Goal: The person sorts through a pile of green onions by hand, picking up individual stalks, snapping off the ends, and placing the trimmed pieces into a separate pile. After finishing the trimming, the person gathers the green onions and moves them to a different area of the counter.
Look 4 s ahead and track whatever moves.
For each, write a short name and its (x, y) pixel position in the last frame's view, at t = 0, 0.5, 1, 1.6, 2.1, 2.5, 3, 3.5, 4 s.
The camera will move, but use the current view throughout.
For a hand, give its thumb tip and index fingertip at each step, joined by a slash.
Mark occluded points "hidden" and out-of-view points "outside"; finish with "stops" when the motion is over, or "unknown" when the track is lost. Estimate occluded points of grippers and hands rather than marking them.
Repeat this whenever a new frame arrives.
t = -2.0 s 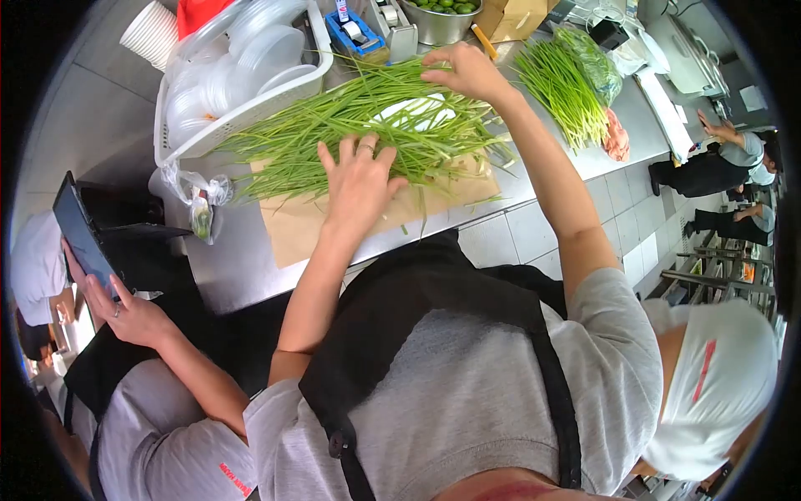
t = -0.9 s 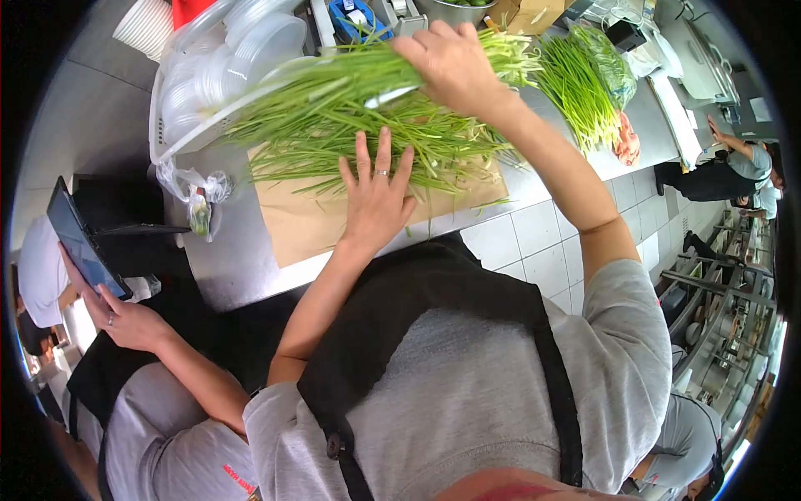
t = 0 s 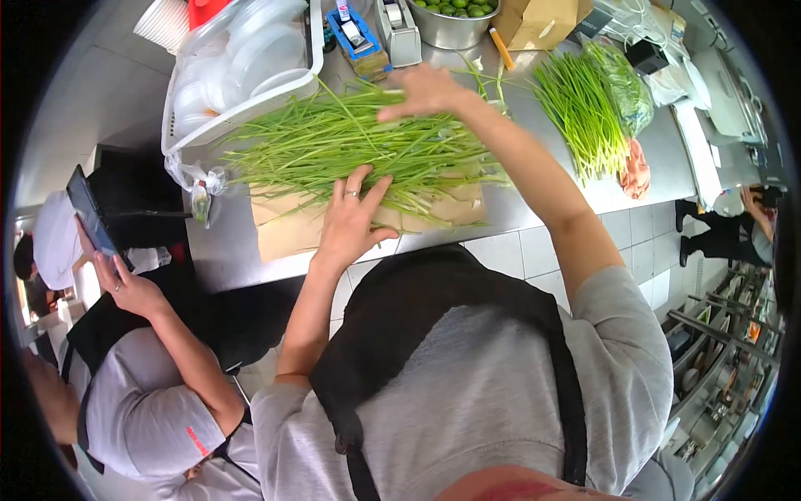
large pile of green onions: (369, 144) (324, 160) (337, 160) (323, 198) stops
green onion stalk: hidden hidden hidden hidden hidden hidden hidden (469, 4) (382, 94)
left hand: (391, 231)/(389, 175) (391, 208)/(390, 160) (385, 203)/(378, 159) (382, 180)/(376, 143) (390, 182)/(393, 118) (391, 185)/(392, 124) (411, 187)/(408, 126) (404, 161)/(389, 115) (345, 91)/(360, 82)
right hand: (386, 114)/(400, 75) (397, 123)/(390, 77) (424, 103)/(422, 80) (431, 69)/(416, 71) (429, 73)/(419, 73) (450, 24)/(449, 21) (459, 54)/(445, 49) outside (417, 121)/(417, 113)

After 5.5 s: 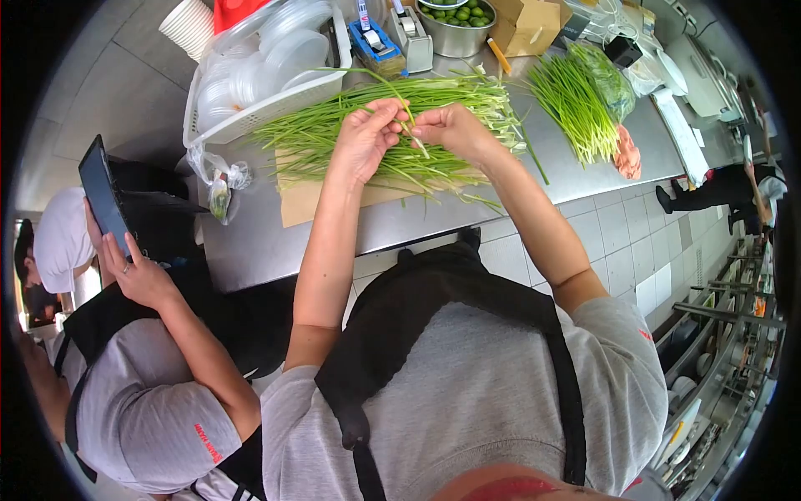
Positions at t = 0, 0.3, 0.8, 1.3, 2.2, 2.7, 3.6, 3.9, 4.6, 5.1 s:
green onion stalk: (394, 93) (406, 92) (403, 97) (370, 138) (359, 96) (351, 97) (362, 84) (362, 90) (370, 120) (342, 148)
left hand: (392, 103)/(402, 98) (371, 98)/(378, 86) (372, 94)/(386, 87) (391, 100)/(400, 116) (342, 79)/(354, 74) (347, 84)/(356, 78) (346, 86)/(357, 80) (348, 80)/(361, 70) (343, 87)/(354, 84) (321, 118)/(332, 117)
right hand: (412, 130)/(412, 131) (422, 131)/(424, 135) (419, 134)/(421, 133) (411, 87)/(387, 69) (394, 120)/(395, 107) (395, 118)/(400, 107) (402, 111)/(403, 109) (405, 114)/(405, 114) (393, 140)/(396, 140) (466, 109)/(459, 108)

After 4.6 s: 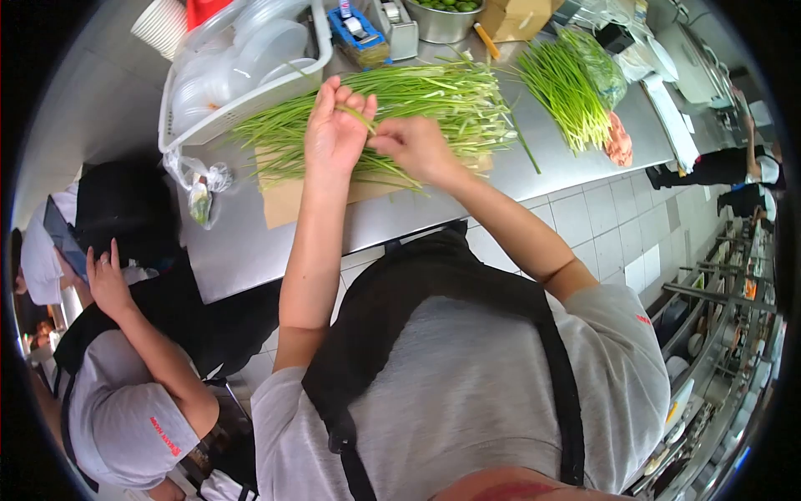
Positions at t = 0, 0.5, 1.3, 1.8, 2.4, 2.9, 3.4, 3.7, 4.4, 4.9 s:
green onion stalk: (354, 114) (325, 145) (333, 150) (337, 154) (331, 156) hidden hidden hidden hidden hidden
green onion stalk: hidden hidden hidden hidden (438, 26) (392, 88) (384, 92) (393, 97) (383, 87) (363, 91)
left hand: (324, 80)/(336, 75) (301, 114)/(313, 112) (312, 119)/(323, 113) (320, 123)/(332, 117) (306, 125)/(315, 119) (349, 114)/(362, 106) (383, 91)/(391, 89) (359, 95)/(365, 90) (387, 107)/(389, 100) (381, 95)/(381, 96)
right hand: (379, 134)/(382, 133) (454, 98)/(447, 96) (472, 142)/(467, 139) (503, 99)/(503, 95) (480, 51)/(476, 51) (440, 118)/(437, 112) (433, 128)/(432, 120) (462, 87)/(465, 76) (423, 113)/(418, 106) (406, 108)/(403, 104)

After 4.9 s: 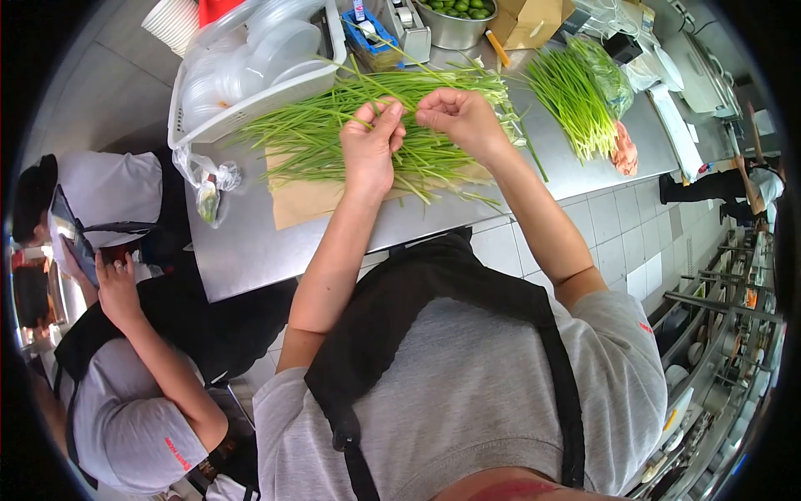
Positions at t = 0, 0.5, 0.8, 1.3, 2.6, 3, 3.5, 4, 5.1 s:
green onion stalk: (378, 95) (360, 98) (366, 87) (369, 95) hidden hidden hidden hidden hidden
green onion stalk: hidden hidden hidden hidden hidden hidden (435, 76) (426, 84) (407, 72)
left hand: (397, 100)/(397, 101) (354, 91)/(361, 91) (371, 110)/(386, 109) (377, 109)/(393, 119) (400, 130)/(404, 129) (401, 175)/(403, 148) (434, 102)/(434, 89) (436, 84)/(437, 83) (386, 186)/(393, 163)
right hand: (420, 113)/(417, 110) (461, 92)/(462, 84) (428, 67)/(406, 48) (438, 49)/(421, 37) (524, 119)/(525, 121) (496, 96)/(492, 91) (494, 95)/(496, 89) (469, 114)/(474, 109) (456, 98)/(452, 88)

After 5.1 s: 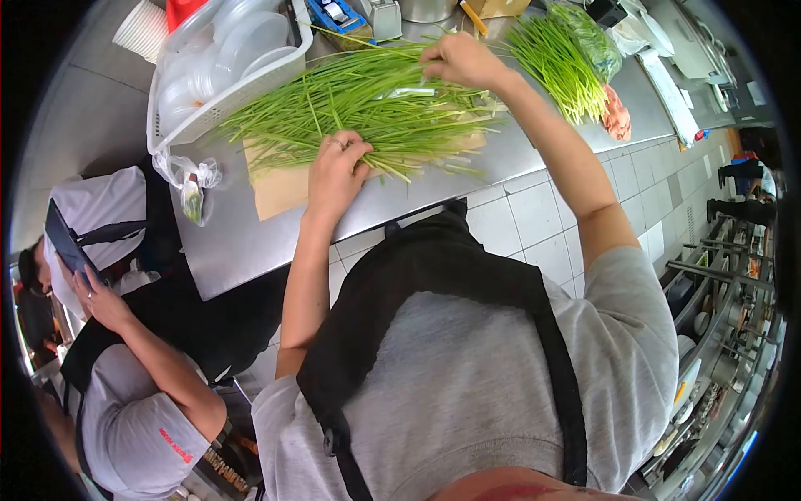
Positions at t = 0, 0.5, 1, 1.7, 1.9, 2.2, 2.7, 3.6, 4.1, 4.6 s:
large pile of green onions: (360, 110) (360, 110) (360, 110) (360, 110) (360, 110) (360, 110) (360, 110) (372, 106) (350, 86) (346, 90)
green onion stalk: hidden hidden hidden (356, 73) (356, 76) (355, 72) (379, 76) hidden hidden hidden
left hand: (364, 165)/(369, 141) (366, 155)/(370, 118) (356, 143)/(347, 105) (364, 70)/(374, 68) (359, 72)/(368, 68) (379, 74)/(386, 74) (309, 68)/(318, 61) (368, 185)/(358, 167) (369, 177)/(359, 157) (371, 173)/(366, 157)
right hand: (429, 69)/(425, 59) (455, 104)/(452, 102) outside (411, 88)/(413, 87) (446, 72)/(448, 65) (399, 87)/(399, 82) (436, 83)/(440, 88) (402, 143)/(390, 112) (386, 61)/(375, 45) (381, 97)/(351, 55)

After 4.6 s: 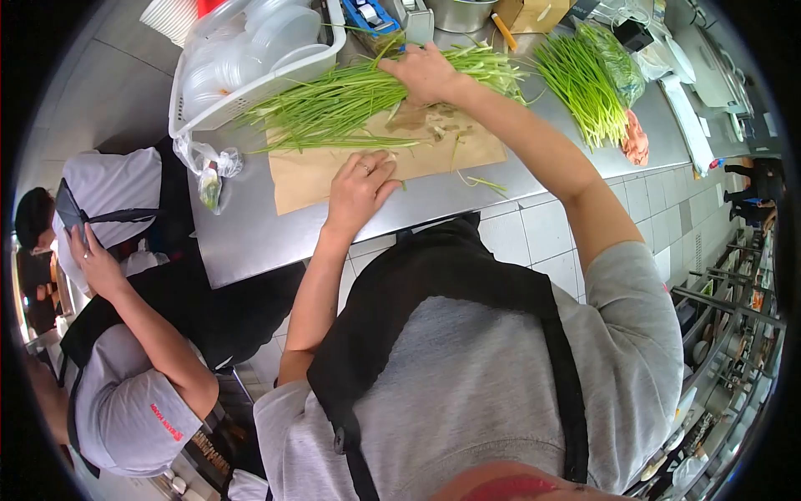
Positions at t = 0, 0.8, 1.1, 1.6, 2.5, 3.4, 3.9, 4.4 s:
large pile of green onions: (376, 94) (386, 118) (384, 109) (382, 108) (394, 108) stops
green onion stalk: hidden hidden hidden hidden (397, 45) (386, 59) (381, 62) (354, 68)
left hand: (394, 179)/(391, 162) (370, 139)/(366, 129) (356, 103)/(356, 100) (369, 171)/(373, 164) (399, 48)/(403, 46) (402, 65)/(406, 58) (395, 64)/(391, 69) (271, 69)/(257, 68)
right hand: (409, 103)/(383, 58) (418, 53)/(406, 48) (419, 148)/(416, 152) (422, 132)/(417, 129) (439, 80)/(436, 77) (435, 91)/(435, 91) (435, 97)/(436, 97) (427, 79)/(437, 84)

